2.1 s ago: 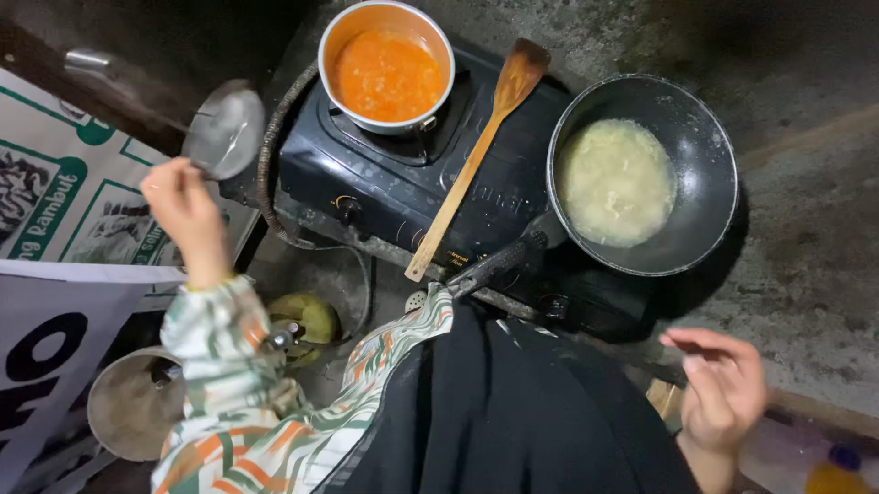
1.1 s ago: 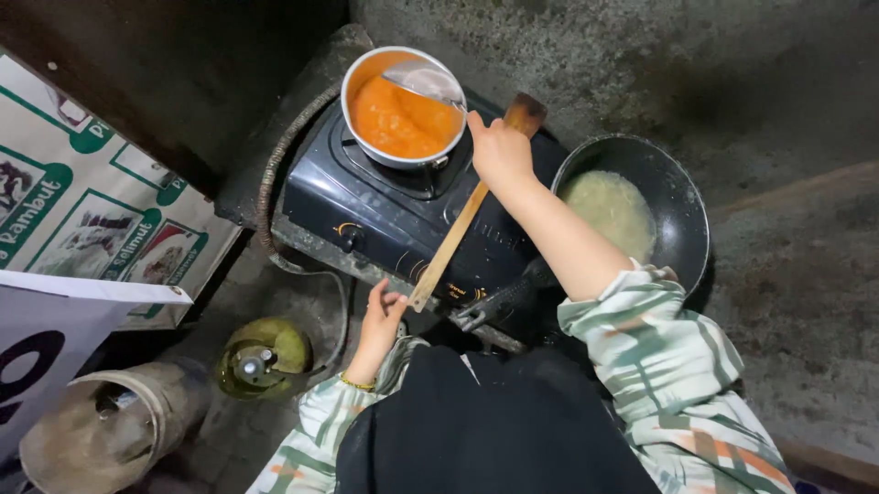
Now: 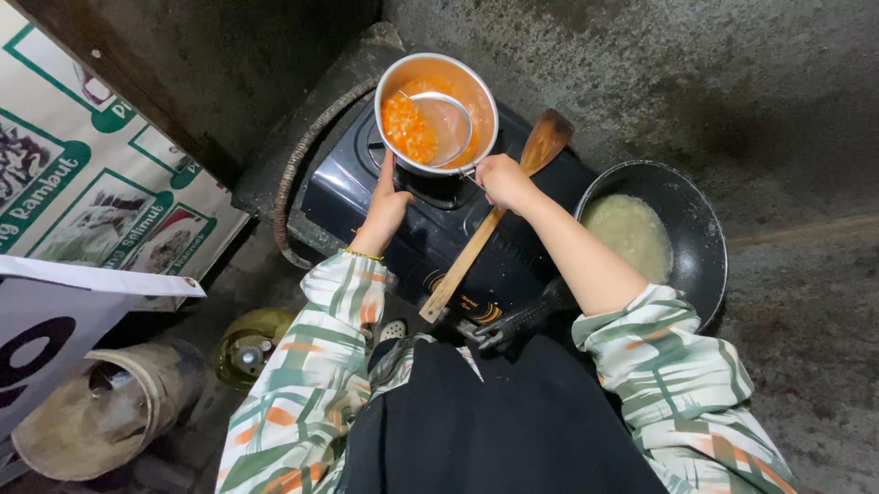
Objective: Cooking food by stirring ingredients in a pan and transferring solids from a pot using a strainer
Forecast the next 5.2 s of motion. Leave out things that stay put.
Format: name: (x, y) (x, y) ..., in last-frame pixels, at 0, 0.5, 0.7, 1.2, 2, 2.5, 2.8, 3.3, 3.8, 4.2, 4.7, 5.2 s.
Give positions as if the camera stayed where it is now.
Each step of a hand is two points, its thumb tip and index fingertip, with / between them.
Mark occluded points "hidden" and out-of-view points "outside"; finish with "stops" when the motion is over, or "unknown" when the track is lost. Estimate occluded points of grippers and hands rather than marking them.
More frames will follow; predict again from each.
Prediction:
metal mesh strainer: (435, 129) (453, 120) (458, 93) (458, 102) (561, 79) (707, 242) (683, 257) (699, 256) (721, 251) (697, 253) (535, 98) (452, 90)
left hand: (411, 201)/(390, 142) (365, 251)/(335, 196) (334, 281)/(298, 230) (313, 321)/(279, 282) (326, 318)/(314, 277) (342, 313)/(332, 268) (342, 306)/(334, 264) (335, 316)/(325, 272) (334, 316)/(325, 270) (332, 313)/(322, 270) (350, 312)/(350, 283) (323, 335)/(320, 302)
right hand: (479, 171)/(477, 186) (493, 173)/(485, 183) (509, 155)/(497, 167) (506, 160)/(495, 168) (596, 176)/(578, 166) (683, 321)/(687, 314) (689, 340)/(693, 318) (693, 344)/(702, 319) (702, 343)/(711, 322) (689, 340)/(691, 319) (585, 167)/(572, 150) (510, 138)/(507, 126)

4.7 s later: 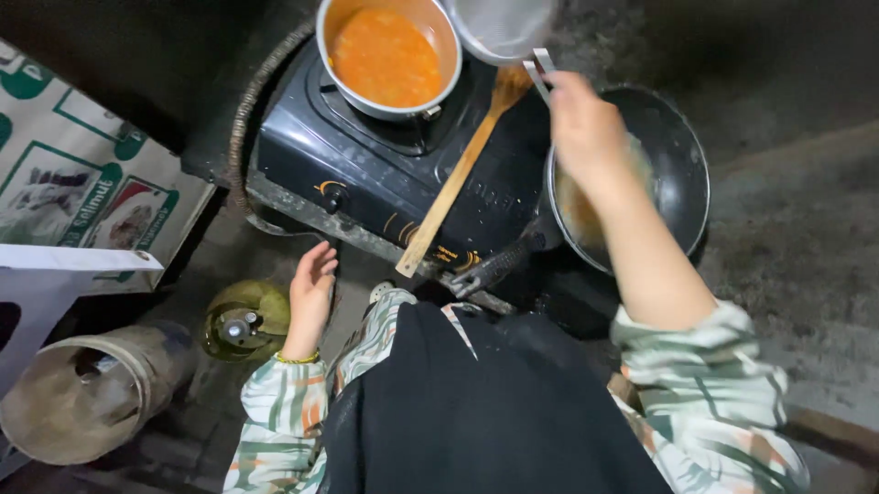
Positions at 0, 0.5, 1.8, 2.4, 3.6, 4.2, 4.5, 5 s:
metal mesh strainer: (501, 19) (411, 21) (412, 29) (426, 29) (721, 57) (674, 180) (671, 185) (680, 176)
left hand: (328, 276)/(325, 246) (303, 302)/(296, 268) (296, 304)/(284, 271) (301, 311)/(290, 277) (311, 285)/(310, 262) (321, 284)/(321, 250) (319, 286)/(317, 255) (317, 289)/(315, 259)
right hand: (560, 96)/(546, 78) (479, 72)/(475, 59) (483, 99)/(472, 105) (485, 101)/(474, 104) (682, 178)/(702, 182) (674, 273)/(670, 269) stops

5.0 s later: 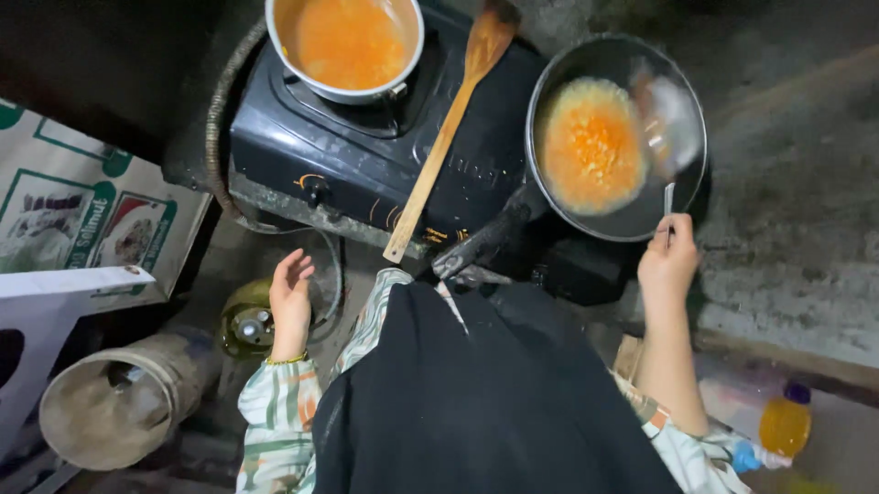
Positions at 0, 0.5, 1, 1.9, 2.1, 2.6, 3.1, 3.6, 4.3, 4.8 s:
metal mesh strainer: (666, 123) (661, 151) (668, 175) (631, 18) outside outside (351, 39) (342, 42) outside outside
left hand: (304, 281)/(298, 251) (332, 284)/(337, 266) (371, 277)/(379, 279) (352, 290)/(358, 283) (349, 292)/(353, 284) (329, 308)/(333, 298) stops
right hand: (668, 233)/(662, 229) (666, 241)/(662, 250) (666, 266)/(658, 260) (643, 133)/(628, 119) (518, 54)/(488, 37) (443, 31)/(429, 18) (430, 64)/(429, 74) (422, 75)/(414, 87) outside outside/(458, 1)

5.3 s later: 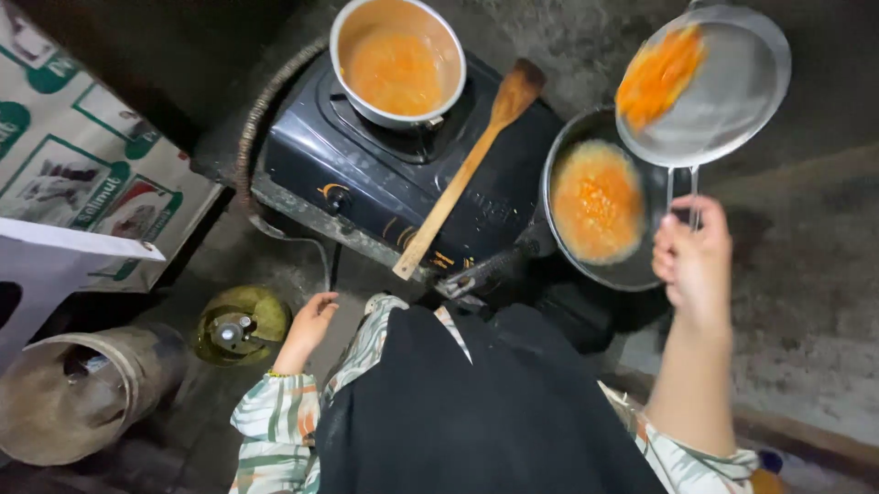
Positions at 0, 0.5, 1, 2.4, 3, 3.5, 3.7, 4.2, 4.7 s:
metal mesh strainer: (705, 86) (654, 197) (720, 201) (680, 196) (704, 169) (435, 33) (407, 26) (423, 38) (391, 70)
left hand: (332, 304)/(338, 296) (353, 299)/(356, 289) (350, 302)/(352, 293) (341, 307)/(344, 298) (336, 305)/(339, 297) (329, 309)/(333, 301) (320, 314)/(326, 305) stops
right hand: (664, 219)/(677, 207) (661, 280)/(664, 260) (680, 294)/(692, 276) (660, 289)/(653, 292) (668, 259)/(650, 255) (499, 93)/(504, 95) (487, 90)/(480, 73) (488, 87)/(484, 86) (452, 113)/(443, 124)

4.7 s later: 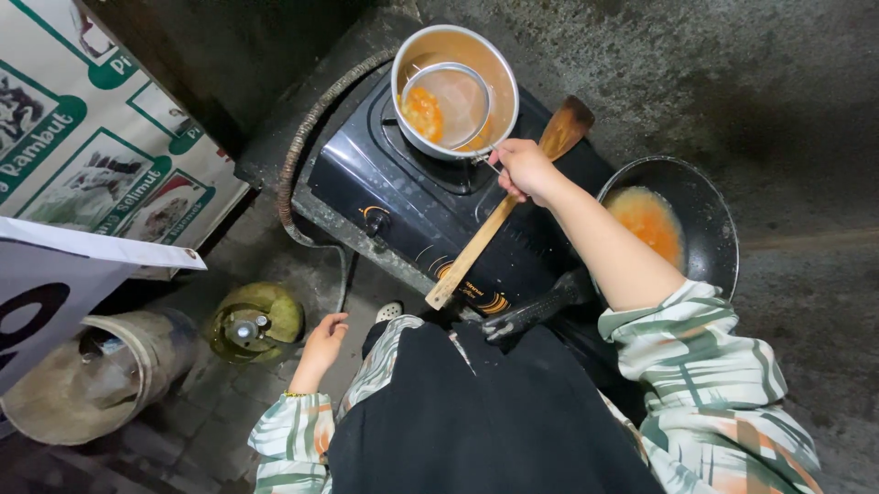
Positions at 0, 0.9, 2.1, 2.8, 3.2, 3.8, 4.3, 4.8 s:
metal mesh strainer: (446, 106) outside (594, 45) (700, 242) (719, 258) (756, 287) (748, 279) (735, 282)
left hand: (345, 327)/(347, 316) (346, 339)/(350, 329) (320, 313)/(323, 300) (348, 280)/(352, 269) (374, 206)/(366, 184) (424, 144)/(418, 115) (409, 140)/(384, 122) outside
right hand: (502, 153)/(491, 162) (639, 81)/(614, 89) (623, 148)/(617, 142) (692, 332)/(697, 311) (701, 350)/(713, 329) (708, 376)/(724, 357) (701, 368)/(716, 348) (693, 366)/(696, 348)

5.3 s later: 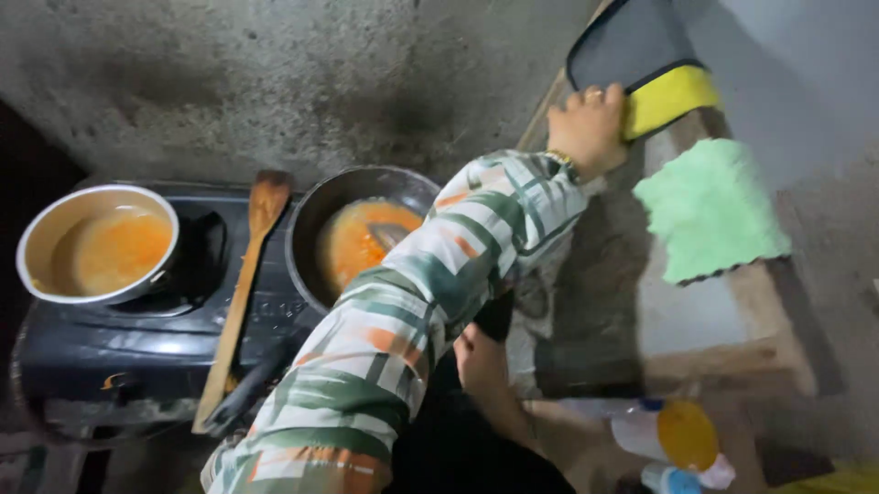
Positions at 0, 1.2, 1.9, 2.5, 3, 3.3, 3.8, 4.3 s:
metal mesh strainer: (393, 239) (407, 233) (400, 256) (418, 246) (440, 251) (435, 250) (386, 228) (284, 254)
small metal pot: (99, 244) (99, 244) (99, 244) (99, 244) (99, 246) (107, 243) (61, 296) outside
yellow and gray pot holder: (643, 71) outside (50, 366) (42, 339) (59, 323) (53, 307) outside outside
left hand: (614, 145)/(613, 103) outside (128, 370)/(72, 359) (23, 323)/(49, 321) (90, 284)/(61, 326) (88, 290)/(49, 309) (26, 350)/(11, 362) outside
right hand: (460, 338)/(469, 351) (427, 331)/(428, 308) (416, 352)/(419, 330) (432, 345)/(433, 323) (451, 345)/(451, 324) (450, 341)/(450, 322) (415, 317)/(411, 301) (336, 328)/(334, 310)

